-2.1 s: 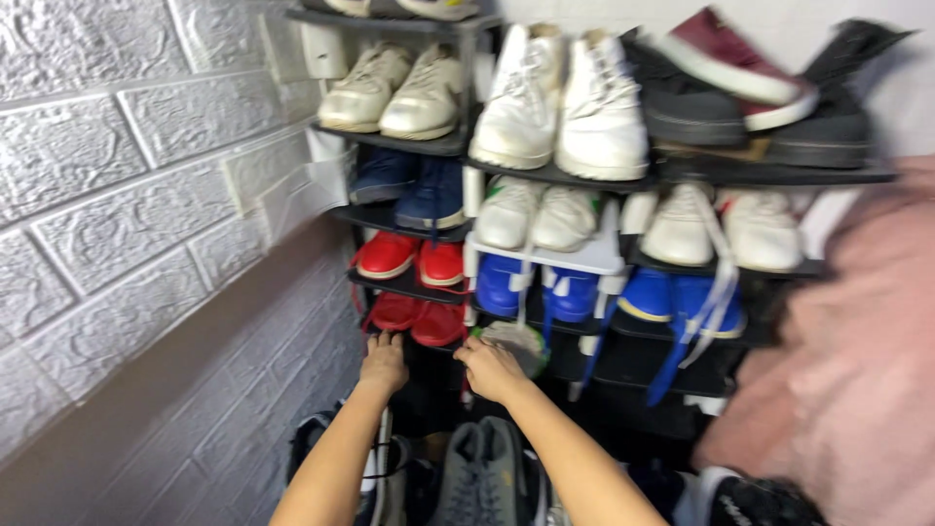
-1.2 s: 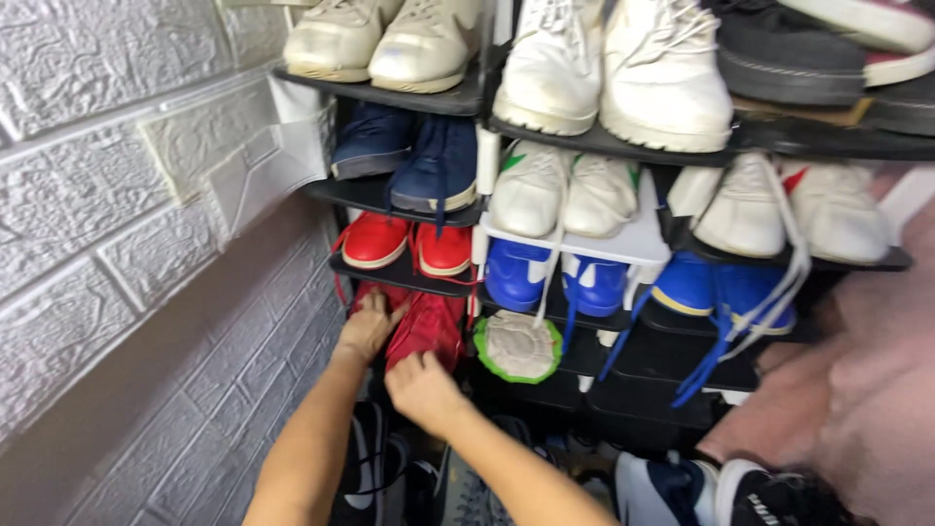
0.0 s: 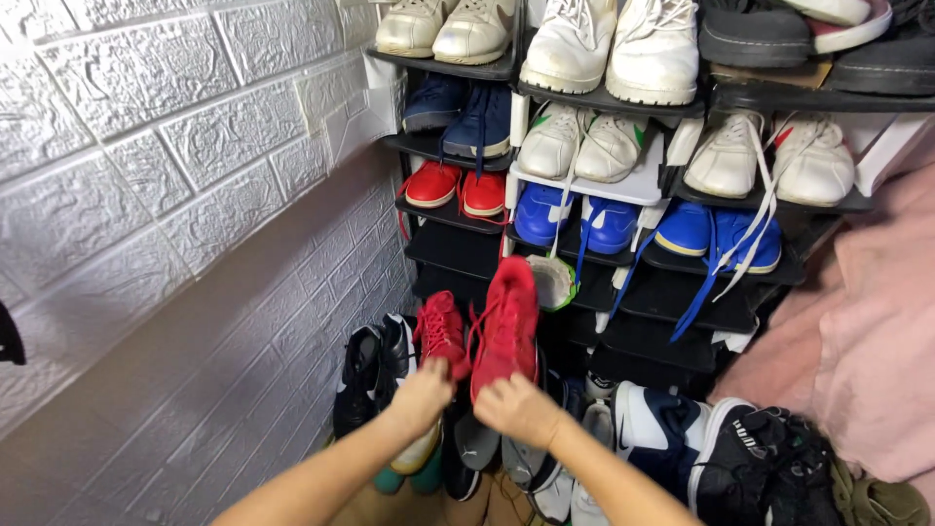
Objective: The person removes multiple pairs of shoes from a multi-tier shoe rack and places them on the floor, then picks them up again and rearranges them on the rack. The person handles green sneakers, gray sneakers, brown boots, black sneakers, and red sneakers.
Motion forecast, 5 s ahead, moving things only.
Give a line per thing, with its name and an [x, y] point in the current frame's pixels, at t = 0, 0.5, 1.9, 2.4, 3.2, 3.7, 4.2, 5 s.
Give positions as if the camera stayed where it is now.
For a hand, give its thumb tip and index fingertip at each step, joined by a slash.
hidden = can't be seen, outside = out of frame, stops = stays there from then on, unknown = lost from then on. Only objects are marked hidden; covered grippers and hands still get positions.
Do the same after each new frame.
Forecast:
dark red Nike sneaker: [441, 336] [439, 387] [448, 346] stops
dark red Nike sneaker: [505, 329] [488, 378] [503, 359] stops
blue sneaker with yellow sole: [682, 231] [682, 231] [698, 237] [683, 236] [723, 282] [841, 412] [800, 424] [822, 464]
blue sneaker with yellow sole: [747, 241] [747, 241] [765, 245] [767, 242] [802, 285] [888, 373] [882, 491] outside
left hand: [432, 397]/[438, 393] [416, 462]/[421, 457] [685, 265]/[720, 247] [679, 279]/[704, 273] [713, 359]/[752, 351] [819, 467]/[881, 463] [780, 518]/[801, 512] [727, 504]/[767, 504]
right hand: [491, 409]/[488, 404] [476, 459]/[469, 451] [749, 286]/[722, 261] [760, 294]/[746, 257] [782, 338]/[765, 303] [931, 472]/outside outside/[857, 518] [796, 460]/[842, 441]

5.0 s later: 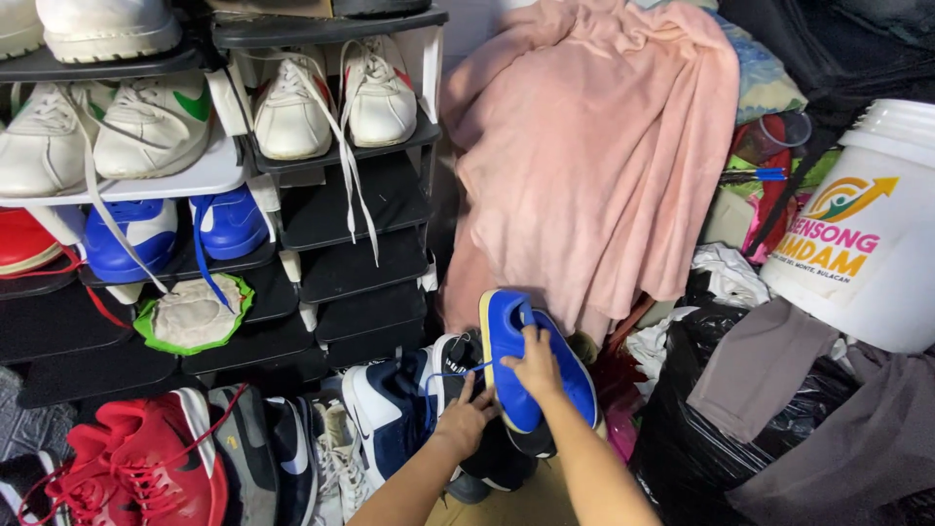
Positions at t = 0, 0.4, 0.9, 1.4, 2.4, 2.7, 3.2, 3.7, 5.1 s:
blue sneaker with yellow sole: [510, 358] [520, 343] [530, 352] [528, 323] [540, 310] [536, 317] [534, 327] [493, 332] [493, 332]
blue and white Puma sneaker: [130, 238] [130, 238] [130, 238] [130, 238] [130, 238] [130, 238] [130, 238] [130, 238] outside
blue and white Puma sneaker: [229, 222] [229, 222] [229, 222] [229, 222] [229, 222] [229, 222] [229, 222] [229, 222] [204, 224]
left hand: [474, 430]/[501, 407] [462, 427]/[481, 409] [438, 412]/[457, 395] [418, 418]/[434, 404] [434, 418]/[458, 394] [435, 418]/[455, 395] [389, 410]/[406, 386] [195, 337]/[196, 292] outside/[11, 333]
right hand: [501, 361]/[522, 326] [526, 352]/[518, 310] [532, 362]/[525, 307] [528, 340]/[512, 293] [570, 346]/[574, 322] [563, 360]/[558, 336] [523, 353]/[521, 319] [271, 313]/[245, 292] [180, 282]/[171, 260]

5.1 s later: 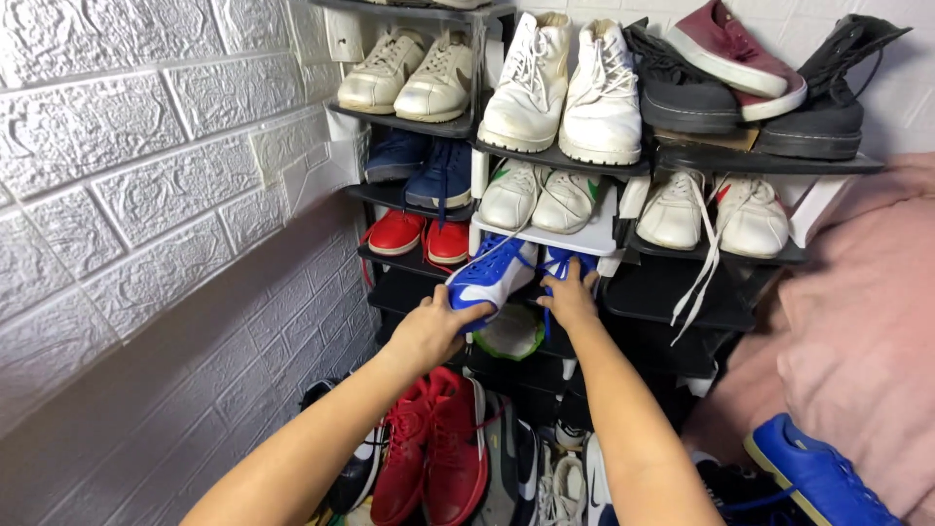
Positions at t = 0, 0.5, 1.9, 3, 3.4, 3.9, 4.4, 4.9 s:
blue and white Puma sneaker: [491, 276] [477, 283] [628, 433] [559, 459] [561, 460] [557, 459] [559, 461] [541, 436]
blue and white Puma sneaker: [567, 267] [546, 285] [686, 464] [614, 455] [610, 462] [606, 448] [614, 450] [571, 402]
left hand: [455, 339]/[492, 305] [466, 342]/[474, 283] [629, 508]/[601, 456] [552, 505]/[529, 476] [560, 510]/[544, 475] [559, 496]/[545, 462] [552, 483]/[536, 447] [471, 355]/[467, 331]
right hand: [540, 304]/[539, 286] [518, 340]/[519, 295] outside/[698, 497] [614, 515]/[635, 491] [616, 517]/[647, 488] [615, 487]/[631, 466] [614, 478]/[641, 452] [557, 348]/[555, 318]

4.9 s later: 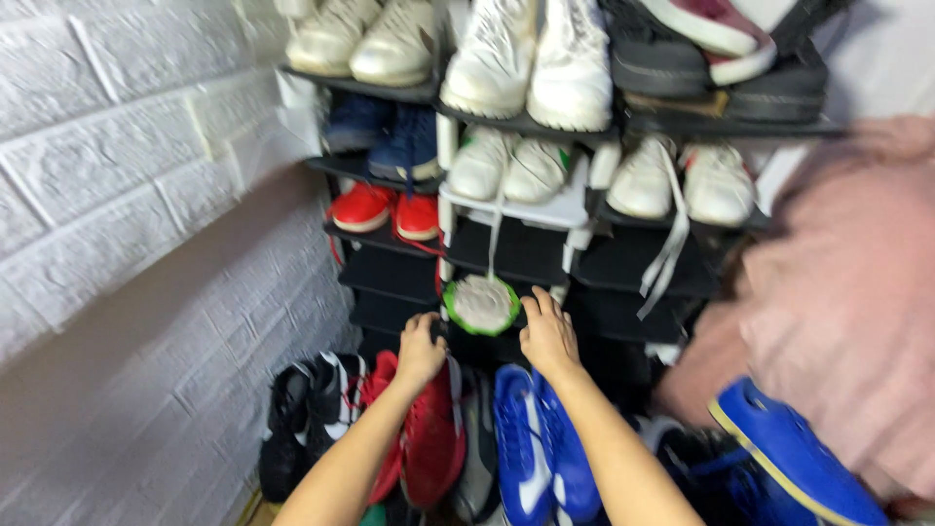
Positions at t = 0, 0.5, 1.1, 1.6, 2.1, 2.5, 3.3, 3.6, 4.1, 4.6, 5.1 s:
bright red sneaker with white sole: [361, 207] [361, 207] [361, 207] [361, 207] [352, 211] [363, 214] [340, 227] [270, 322] [296, 360] [295, 374] [299, 375]
bright red sneaker with white sole: [418, 215] [423, 217] [400, 240] [425, 258] [439, 272] [436, 280] [429, 303] [354, 363] [349, 388] [335, 410] [351, 379]
left hand: [440, 339]/[435, 314] [426, 246]/[429, 215] [396, 304]/[411, 272] [355, 258]/[350, 227] [341, 231]/[373, 222] [367, 243]/[384, 239] [322, 296]/[324, 242] [258, 395]/[256, 340] [300, 438]/[312, 412] [298, 415]/[311, 372] [314, 392]/[297, 344]
right hand: [528, 329]/[525, 298] [510, 312]/[514, 262] [465, 274]/[477, 267] [443, 279]/[449, 262] [477, 289]/[468, 283] [471, 297]/[463, 292] [458, 334]/[453, 315] [377, 390]/[381, 360] [337, 423]/[381, 386] [343, 421]/[351, 362] [357, 381]/[361, 350]

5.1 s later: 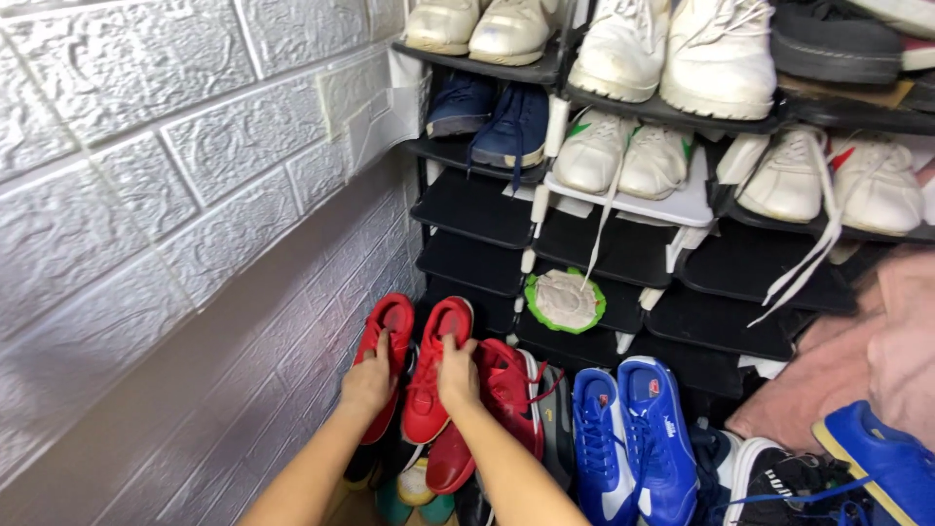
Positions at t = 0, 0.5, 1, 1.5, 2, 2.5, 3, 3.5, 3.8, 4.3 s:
bright red sneaker with white sole: [435, 368] [427, 367] [451, 352] stops
white sneaker with red swoosh: [785, 175] [785, 175] [785, 175] [827, 176] [850, 180] outside [908, 457] [812, 457] [778, 455] [765, 450]
white sneaker with red swoosh: [877, 186] [877, 186] [877, 186] [894, 192] [929, 207] outside outside [874, 494] [858, 476] [856, 470]
left hand: [394, 377]/[380, 327] [399, 375]/[386, 326] [550, 338]/[561, 298] [813, 260]/[856, 190] [833, 242]/[881, 204] outside [847, 523]/[903, 504] [762, 520]/[805, 504] [730, 518]/[770, 505] outside/[769, 510]
right hand: [438, 370]/[443, 339] [440, 398]/[430, 350] [737, 282]/[721, 276] [856, 215]/[880, 200] outside outside outside outside outside/[890, 517] [767, 481]/[771, 454]

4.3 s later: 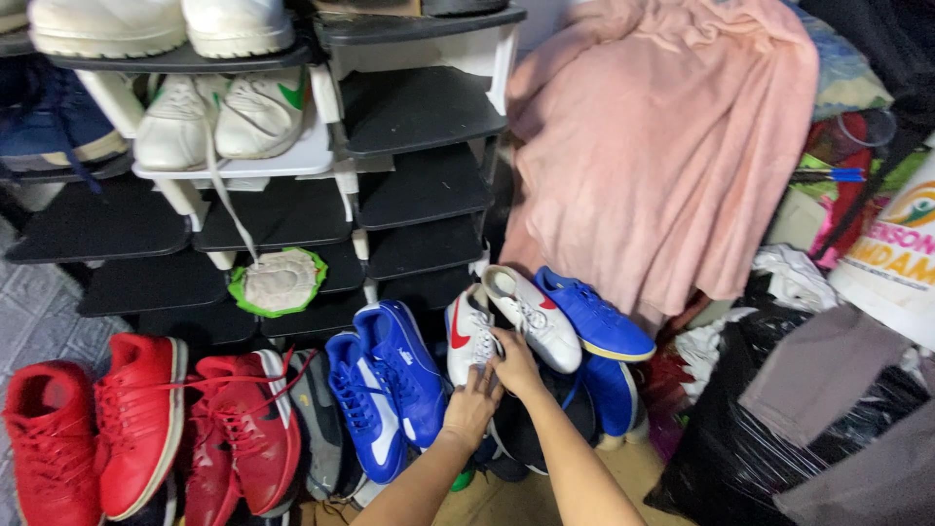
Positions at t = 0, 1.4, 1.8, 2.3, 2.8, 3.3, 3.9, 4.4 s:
white sneaker with red swoosh: [470, 336] hidden [431, 379] stops
white sneaker with green swoosh: [177, 123] [142, 123] [93, 152] [178, 337] [287, 384] [317, 396] [309, 402] [298, 415]
white sneaker with green swoosh: [260, 114] [238, 116] [219, 111] [271, 167] [308, 329] [340, 372] [332, 386] [328, 382]
left hand: [485, 407]/[501, 376] [155, 180]/[149, 140] [8, 180]/[11, 144] [77, 322]/[92, 320] [283, 452]/[304, 423] [336, 481]/[352, 446] [304, 466]/[315, 442] [84, 241]/[59, 197]
right hand: [499, 354]/[496, 331] [212, 170]/[204, 116] [218, 162]/[210, 122] [343, 169]/[347, 159] [340, 307]/[336, 273] [355, 458]/[345, 449] [326, 429]/[324, 429] [264, 235]/[228, 168]

